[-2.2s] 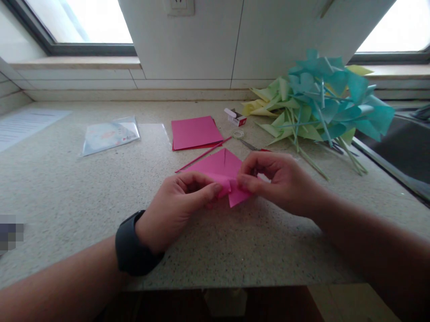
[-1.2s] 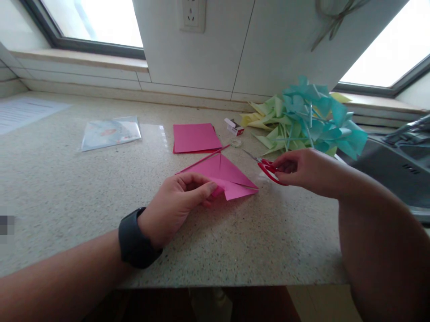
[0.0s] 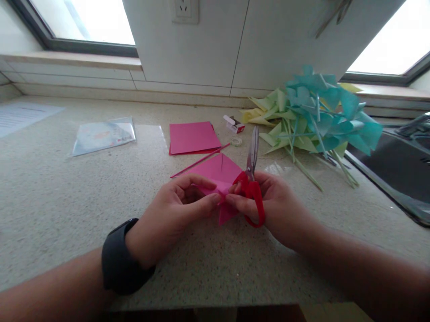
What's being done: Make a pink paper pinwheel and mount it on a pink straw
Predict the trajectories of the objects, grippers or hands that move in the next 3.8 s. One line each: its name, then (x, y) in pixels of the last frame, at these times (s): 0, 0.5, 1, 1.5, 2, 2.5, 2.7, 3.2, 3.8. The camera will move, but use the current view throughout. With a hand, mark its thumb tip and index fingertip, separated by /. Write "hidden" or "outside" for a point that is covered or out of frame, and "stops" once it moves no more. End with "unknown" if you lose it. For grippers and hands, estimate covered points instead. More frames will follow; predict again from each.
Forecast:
pink paper square with diagonal slits: (220, 180) (221, 180) (222, 180) (213, 175) (212, 175) (213, 175) (215, 176) (218, 178) (213, 175)
red-handled scissors: (250, 178) (250, 181) (251, 181) (242, 192) (251, 206) (264, 164) (249, 171) (244, 176) hidden
left hand: (226, 195)/(218, 190) (225, 196)/(217, 192) (225, 198)/(216, 193) (215, 183)/(208, 181) (211, 182)/(204, 180) (215, 184)/(207, 183) (218, 187)/(209, 185) (223, 193)/(214, 189) (212, 182)/(204, 181)
right hand: (221, 198)/(234, 195) (222, 201)/(235, 197) (224, 204)/(235, 199) (236, 220)/(256, 223) (252, 235)/(271, 227) (239, 189)/(252, 194) (222, 195)/(235, 192) (220, 204)/(233, 192) unknown

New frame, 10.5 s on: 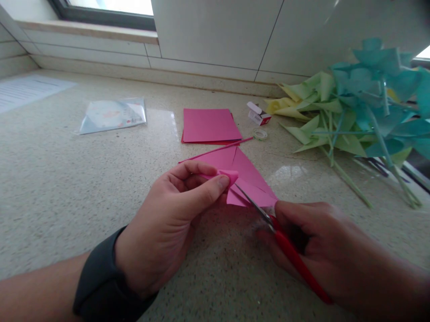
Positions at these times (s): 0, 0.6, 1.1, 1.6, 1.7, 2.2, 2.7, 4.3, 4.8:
pink paper square with diagonal slits: (234, 174) (234, 176) (234, 175) (233, 180) (233, 180) (232, 181) (233, 180) (241, 181) (247, 184)
red-handled scissors: (274, 226) (273, 226) (274, 225) (285, 227) (288, 228) (287, 227) hidden hidden (340, 178)
left hand: (235, 176)/(221, 174) (235, 178)/(221, 177) (233, 178)/(220, 177) (236, 184)/(224, 181) (237, 185)/(224, 183) (237, 188)/(225, 184) (239, 187)/(225, 182) (248, 203)/(234, 188) (232, 190)/(231, 176)

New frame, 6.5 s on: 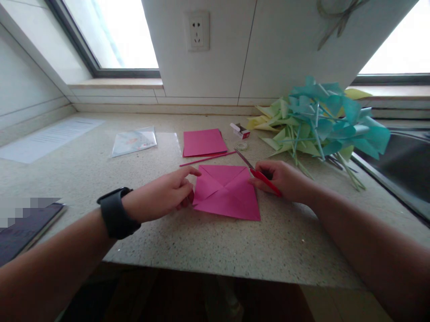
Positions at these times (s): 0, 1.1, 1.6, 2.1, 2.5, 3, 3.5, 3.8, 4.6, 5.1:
pink paper square with diagonal slits: (224, 188) (220, 213) (221, 212) (215, 188) (210, 185) (209, 187) (210, 189) (216, 195) (224, 207) (226, 191)
red-handled scissors: (254, 171) (257, 168) (256, 169) (250, 182) (244, 183) (255, 176) (255, 175) (251, 172) (256, 168) (245, 182)
left hand: (196, 183)/(204, 177) (235, 276)/(225, 285) (233, 246)/(226, 261) (227, 197)/(222, 215) (229, 192)/(226, 206) (236, 255)/(243, 226) (248, 266)/(239, 221) (252, 279)/(236, 240) (228, 261)/(226, 276) (225, 206)/(226, 214)
right hand: (246, 182)/(262, 184) (246, 180)/(264, 182) (247, 186)/(258, 187) (235, 214)/(240, 202) (230, 207)/(235, 199) (235, 193)/(244, 190) (235, 195)/(244, 192) (236, 192)/(247, 193) (241, 181)/(252, 188) (232, 203)/(242, 204)

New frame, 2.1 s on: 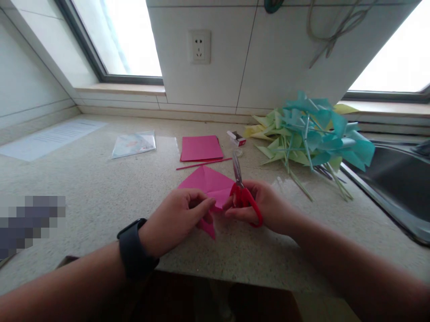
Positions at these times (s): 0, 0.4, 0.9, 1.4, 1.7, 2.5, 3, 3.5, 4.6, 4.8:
pink paper square with diagonal slits: (207, 192) (203, 189) (202, 191) (203, 193) (209, 199) (215, 211) (218, 195) (222, 189) (217, 190) (217, 190)
red-handled scissors: (240, 188) (235, 188) (245, 182) (245, 181) (242, 178) (246, 174) (236, 187) (234, 187) (239, 188) (239, 189)
left hand: (218, 201)/(213, 219) (220, 197)/(217, 209) (223, 257)/(232, 229) (235, 269)/(229, 225) (238, 281)/(225, 243) (216, 263)/(212, 277) (216, 209)/(216, 218) (222, 207)/(217, 208) (222, 209)/(221, 216) (224, 213)/(222, 219)
right hand: (224, 217)/(230, 207) (221, 211)/(226, 203) (227, 197)/(235, 195) (226, 199)/(235, 197) (227, 197)/(238, 198) (232, 186)/(242, 194) (222, 207)/(232, 208) (218, 209)/(229, 209) (219, 210)/(229, 208) (220, 212)/(230, 208)

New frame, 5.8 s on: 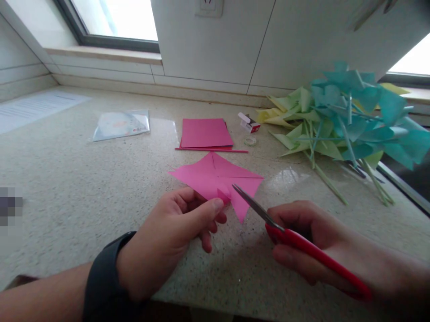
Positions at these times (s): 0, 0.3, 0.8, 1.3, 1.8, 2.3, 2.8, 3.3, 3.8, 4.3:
red-handled scissors: (276, 229) (277, 238) (277, 241) stops
right hand: (263, 257)/(291, 257) (277, 277)/(283, 267) unknown

